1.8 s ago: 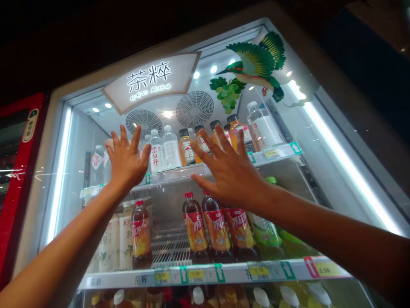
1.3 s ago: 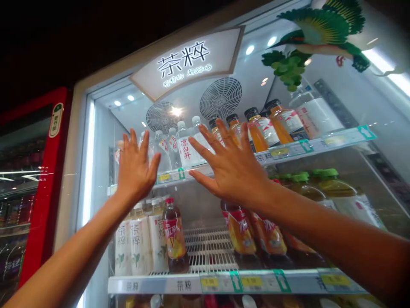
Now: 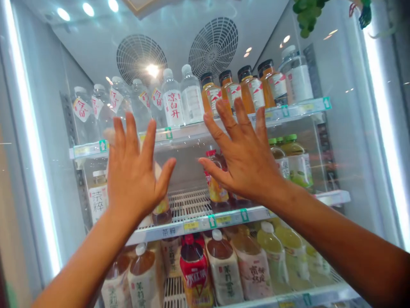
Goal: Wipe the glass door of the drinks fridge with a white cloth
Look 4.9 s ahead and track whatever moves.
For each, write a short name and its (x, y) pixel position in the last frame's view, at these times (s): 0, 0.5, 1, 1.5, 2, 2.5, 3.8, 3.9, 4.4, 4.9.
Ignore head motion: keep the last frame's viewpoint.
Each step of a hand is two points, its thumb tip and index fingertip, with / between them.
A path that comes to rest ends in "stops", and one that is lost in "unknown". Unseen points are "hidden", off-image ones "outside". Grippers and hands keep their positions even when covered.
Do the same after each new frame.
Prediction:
white cloth: (131, 158) (209, 139) (196, 199) (160, 293) outside (105, 293) (226, 203) (234, 201) (279, 241) (230, 275)
left hand: (174, 168)/(158, 123) (257, 140)/(237, 96) (223, 196)/(201, 161) (180, 274)/(161, 253) (142, 303)/(123, 280) (143, 281)/(133, 258) (270, 227)/(278, 192) (272, 219)/(271, 184) (311, 249)/(317, 208) (249, 267)/(266, 238)
right hand: (198, 160)/(200, 116) (277, 143)/(283, 100) (263, 203)/(266, 157) (217, 256)/(211, 223) (175, 272)/(178, 238) (162, 268)/(159, 241) (305, 243)/(307, 211) (315, 237)/(324, 204) (336, 229)/(365, 198) (314, 236)/(337, 201)

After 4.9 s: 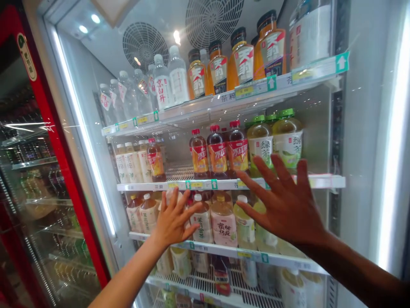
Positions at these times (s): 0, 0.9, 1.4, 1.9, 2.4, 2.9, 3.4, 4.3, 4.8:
white cloth: (173, 205) (113, 184) (120, 154) (141, 149) (194, 189) (159, 160) (143, 150) (130, 167) (168, 142)
left hand: (196, 209)/(198, 191) (138, 187)/(129, 170) (145, 156)/(131, 133) (171, 152)/(156, 125) (225, 197)/(230, 167) (155, 172)/(139, 145) (125, 167)/(115, 149) (119, 174)/(106, 157) (146, 166)/(135, 145)
right hand: (238, 196)/(240, 169) (158, 184)/(153, 162) (162, 183)/(156, 161) (211, 155)/(216, 122) (232, 163)/(234, 133) (166, 176)/(154, 149) (140, 178)/(127, 150) (131, 184)/(117, 160) (167, 172)/(153, 134)

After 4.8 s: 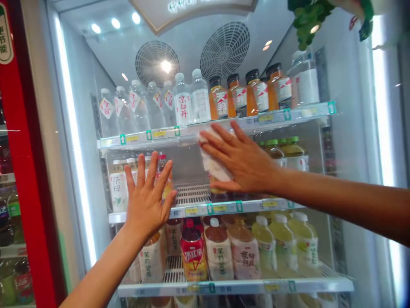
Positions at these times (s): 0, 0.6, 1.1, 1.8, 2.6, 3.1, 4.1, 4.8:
white cloth: (215, 160) (340, 145) (311, 188) (188, 207) (188, 193) (240, 247) (327, 246) (205, 218)
right hand: (207, 197)/(196, 150) (316, 189)/(316, 142) (311, 209)/(290, 160) (190, 230)/(169, 189) (174, 234)/(171, 192) (237, 261)/(233, 223) (309, 266)/(311, 223) (190, 247)/(188, 209)

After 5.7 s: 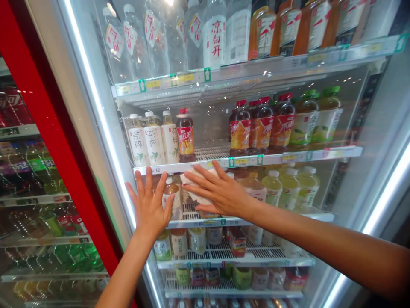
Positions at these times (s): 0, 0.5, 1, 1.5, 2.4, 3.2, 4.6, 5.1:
white cloth: (199, 188) (306, 152) (348, 187) (362, 149) (189, 115) (197, 70) (352, 24) outside
left hand: (170, 193)/(165, 173) (223, 186)/(227, 163) unknown
right hand: (196, 204)/(183, 179) (275, 179)/(291, 145) (333, 204)/(340, 174) (326, 175)/(360, 130) (170, 148)/(166, 99) (186, 110)/(174, 46) (330, 59)/outside outside

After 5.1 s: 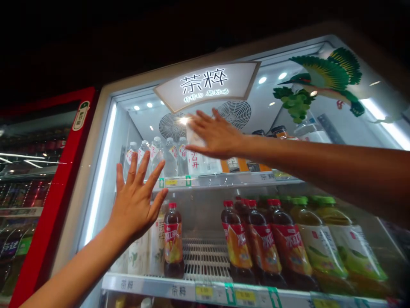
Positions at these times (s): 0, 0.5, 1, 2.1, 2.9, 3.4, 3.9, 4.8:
white cloth: (198, 139) (144, 142) (150, 134) (339, 132) (193, 160) (153, 148) (170, 153) (328, 149)
left hand: (164, 189)/(165, 161) (120, 178)/(120, 155) (125, 170)/(124, 148) (274, 161)/(270, 133) (163, 179)/(165, 153) (132, 185)/(133, 162) (150, 180)/(151, 157) (279, 159)/(292, 123)
right hand: (183, 153)/(182, 125) (130, 157)/(132, 130) (134, 148)/(137, 127) (327, 155)/(305, 111) (184, 172)/(175, 138) (140, 166)/(142, 136) (166, 159)/(158, 141) (326, 160)/(292, 123)

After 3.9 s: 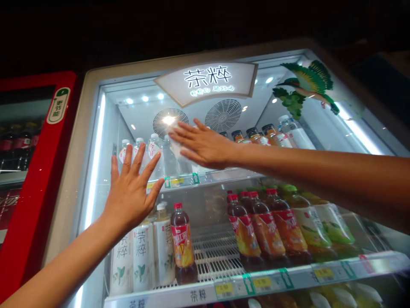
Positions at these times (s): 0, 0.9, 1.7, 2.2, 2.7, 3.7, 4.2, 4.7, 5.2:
white cloth: (182, 148) (327, 140) (264, 136) (161, 175) (160, 148) (322, 129) (322, 197) (247, 174) (188, 196)
left hand: (161, 178)/(161, 153) (291, 150)/(304, 117) (234, 159)/(229, 134) (144, 179)/(144, 154) (132, 185)/(131, 158) (275, 167)/(279, 136) (270, 184)/(256, 154) (197, 208)/(187, 176) (154, 213)/(149, 180)
right hand: (179, 154)/(166, 135) (329, 149)/(296, 118) (259, 165)/(240, 129) (153, 188)/(144, 152) (148, 173)/(144, 139) (311, 160)/(287, 123) (329, 216)/(284, 167) (240, 212)/(224, 160) (176, 234)/(167, 179)

